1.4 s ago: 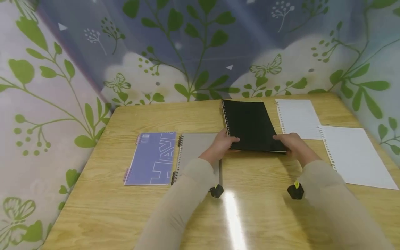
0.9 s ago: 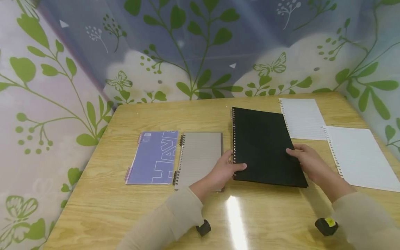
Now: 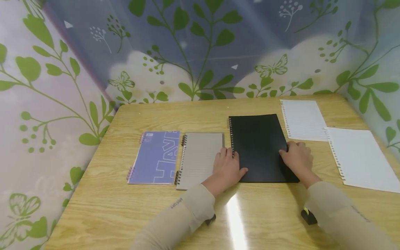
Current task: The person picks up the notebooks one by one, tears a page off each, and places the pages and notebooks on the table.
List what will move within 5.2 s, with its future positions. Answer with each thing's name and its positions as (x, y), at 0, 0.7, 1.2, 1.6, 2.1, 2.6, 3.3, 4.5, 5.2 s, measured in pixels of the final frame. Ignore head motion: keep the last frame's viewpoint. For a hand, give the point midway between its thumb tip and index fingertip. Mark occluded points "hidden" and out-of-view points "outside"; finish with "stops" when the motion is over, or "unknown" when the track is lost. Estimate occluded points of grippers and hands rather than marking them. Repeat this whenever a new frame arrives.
black spiral notebook: (260, 148) (249, 149) (235, 147) (229, 148) (228, 149) (227, 150) (227, 149) hidden hidden
left hand: (239, 159) (226, 119) (213, 122) (191, 132) (183, 152) (183, 151) (226, 141) unknown
right hand: (280, 145) (244, 119) (230, 125) (275, 134) (270, 142) (272, 136) (274, 128) (273, 142) (276, 141)

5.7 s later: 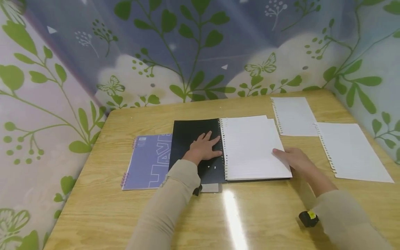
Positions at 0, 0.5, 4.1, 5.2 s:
black spiral notebook: hidden hidden (222, 149) (239, 150)
white lined notebook page: (254, 149) (256, 150) (335, 189) (335, 189)
right hand: (272, 149) (277, 157) unknown

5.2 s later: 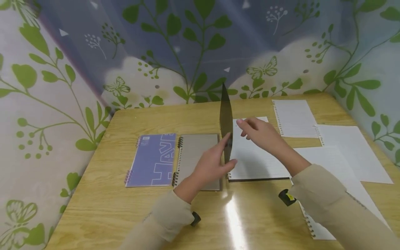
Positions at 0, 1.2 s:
black spiral notebook: (241, 149) (254, 146)
left hand: (231, 144) (247, 167)
right hand: (238, 123) (274, 147)

